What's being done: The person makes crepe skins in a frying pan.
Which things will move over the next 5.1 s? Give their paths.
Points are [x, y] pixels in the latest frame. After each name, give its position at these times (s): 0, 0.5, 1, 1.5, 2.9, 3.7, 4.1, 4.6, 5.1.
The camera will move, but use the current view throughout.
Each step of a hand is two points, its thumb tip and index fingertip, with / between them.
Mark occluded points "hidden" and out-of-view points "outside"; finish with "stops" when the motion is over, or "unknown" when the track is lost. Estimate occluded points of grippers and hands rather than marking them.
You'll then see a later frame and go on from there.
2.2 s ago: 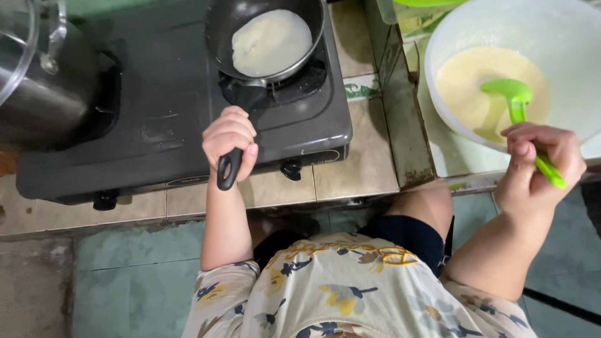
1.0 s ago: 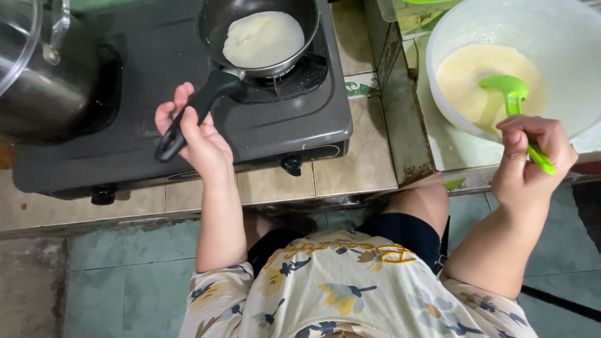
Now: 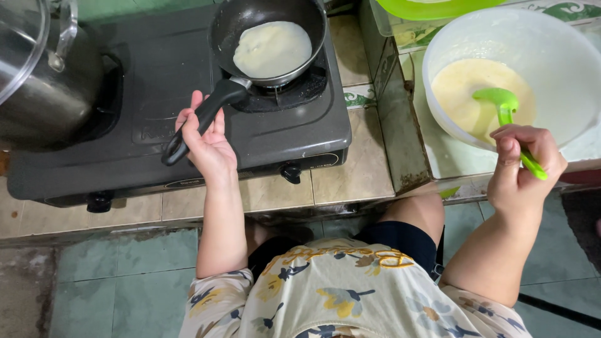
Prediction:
left hand: [189, 117]/[188, 110] [189, 117]/[177, 108] [192, 115]/[198, 119] [193, 116]/[199, 120] [194, 116]/[200, 121] [194, 117]/[200, 121] [194, 117]/[200, 122] [194, 117]/[200, 122] [168, 108]/[176, 112]

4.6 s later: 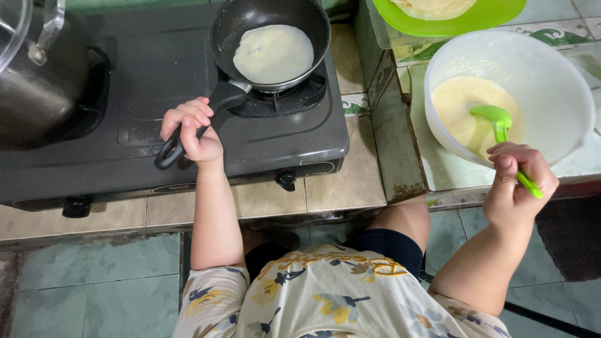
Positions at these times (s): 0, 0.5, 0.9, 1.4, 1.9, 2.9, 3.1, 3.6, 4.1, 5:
black frying pan: [268, 53] [261, 55] [261, 55] [260, 56] [263, 54] [274, 62] [272, 63] [276, 61] [279, 62] [263, 50]
left hand: [188, 118]/[194, 124] [161, 107]/[168, 112] [165, 107]/[149, 96] [140, 123]/[154, 108] [138, 111]/[150, 98] [283, 158]/[270, 149] [300, 168]/[285, 159] [312, 178]/[297, 167] [246, 128]/[279, 135] [312, 120]/[310, 120]

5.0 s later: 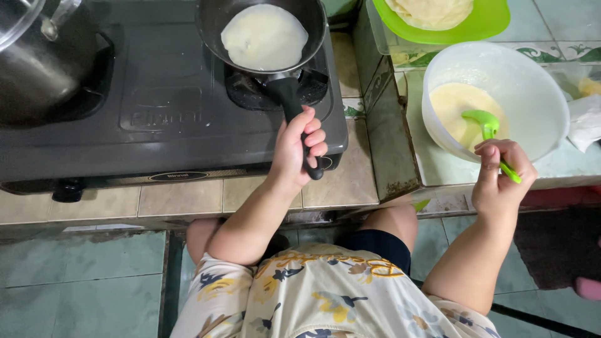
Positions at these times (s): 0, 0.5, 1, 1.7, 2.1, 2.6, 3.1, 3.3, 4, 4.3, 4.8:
black frying pan: [264, 38] [268, 41] [278, 40] [275, 40] [277, 41] [277, 43] [280, 43] [278, 43] [276, 28] [273, 23] [286, 21]
green plastic ladle: [489, 134] [490, 133] [492, 132] [494, 134] [498, 134] [497, 134] [502, 130] [505, 127] [494, 135] [527, 115] [532, 82]
left hand: [309, 112]/[306, 112] [324, 109]/[321, 111] [329, 107]/[324, 109] [324, 104]/[320, 107] [325, 104]/[322, 106] [326, 111]/[326, 108] [312, 112]/[329, 112] [304, 114]/[325, 110] [291, 127]/[318, 109] stops
right hand: [490, 145]/[481, 156] [492, 142]/[483, 154] [491, 141]/[482, 153] [495, 143]/[485, 154] [497, 143]/[487, 155] [497, 144]/[487, 155] [496, 144]/[495, 146] [506, 144]/[510, 136] [510, 156]/[502, 152] [542, 133]/[534, 128] [545, 93]/[538, 87]

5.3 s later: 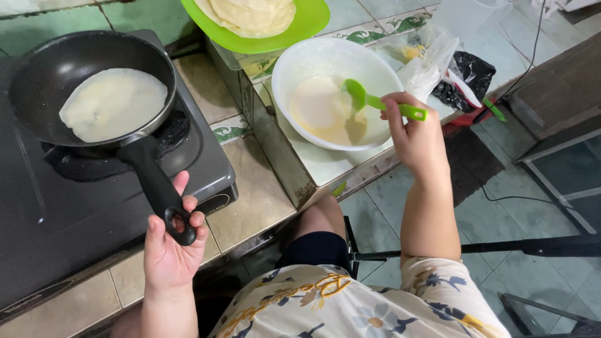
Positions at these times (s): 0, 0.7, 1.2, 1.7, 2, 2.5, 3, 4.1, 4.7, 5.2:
green plastic ladle: [377, 102] [390, 88] [370, 83] [364, 78] [369, 81] [332, 82] [324, 94] [393, 91] [340, 82] [324, 95]
right hand: [389, 101]/[384, 100] [402, 76]/[396, 82] [380, 71]/[378, 76] [370, 69]/[369, 74] [376, 67]/[379, 76] [330, 81]/[334, 79] [325, 109]/[327, 102] [400, 101]/[400, 96] [322, 103]/[335, 97] [323, 117]/[326, 109]

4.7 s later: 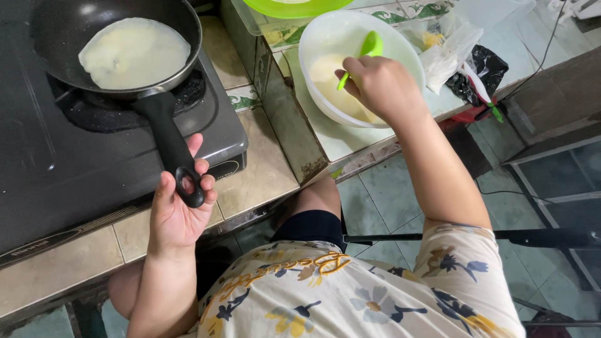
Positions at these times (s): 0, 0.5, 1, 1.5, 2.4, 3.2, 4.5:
green plastic ladle: [362, 57] [346, 68] [339, 85] [373, 109] [362, 57] [377, 110] [376, 54]
left hand: [161, 178]/[195, 141] [160, 180]/[195, 143] [160, 181]/[195, 144] [160, 183]/[194, 146] [160, 179]/[195, 143] [168, 193]/[194, 142] [300, 80]/[287, 53]
right hand: [341, 78]/[355, 73] [341, 92]/[346, 84] [340, 111]/[344, 103] [395, 131]/[385, 123] [341, 74]/[355, 68] [398, 129]/[388, 115] [374, 62]/[377, 51]

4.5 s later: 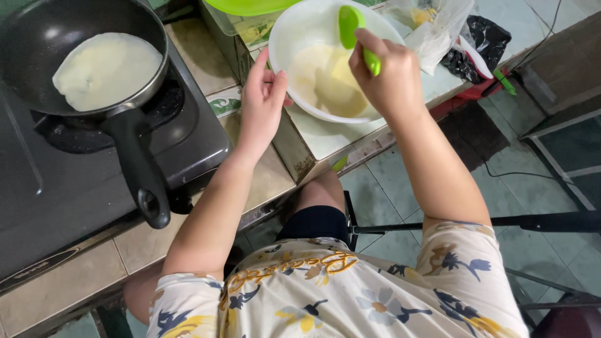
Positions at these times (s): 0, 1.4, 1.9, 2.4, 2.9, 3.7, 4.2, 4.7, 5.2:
green plastic ladle: [359, 39] [325, 78] [325, 94] [370, 67] [348, 61] [328, 94] [346, 121] [392, 76] [352, 64]
white plastic mixing bowl: [338, 58] [347, 64] [348, 66] stops
left hand: [284, 75]/[269, 48] [284, 57]/[286, 32] [281, 51]/[284, 29] [286, 75]/[271, 52] [315, 102]/[281, 62] [292, 84]/[283, 39] [280, 66]/[280, 34] [313, 112]/[273, 74] [315, 113]/[279, 73]
right hand: [358, 48]/[359, 36] [329, 102]/[324, 90] [343, 131]/[328, 114] [380, 89]/[378, 79] [345, 81]/[347, 74] [339, 124]/[331, 108] [365, 147]/[353, 134] [394, 93]/[397, 88] [327, 88]/[350, 84]

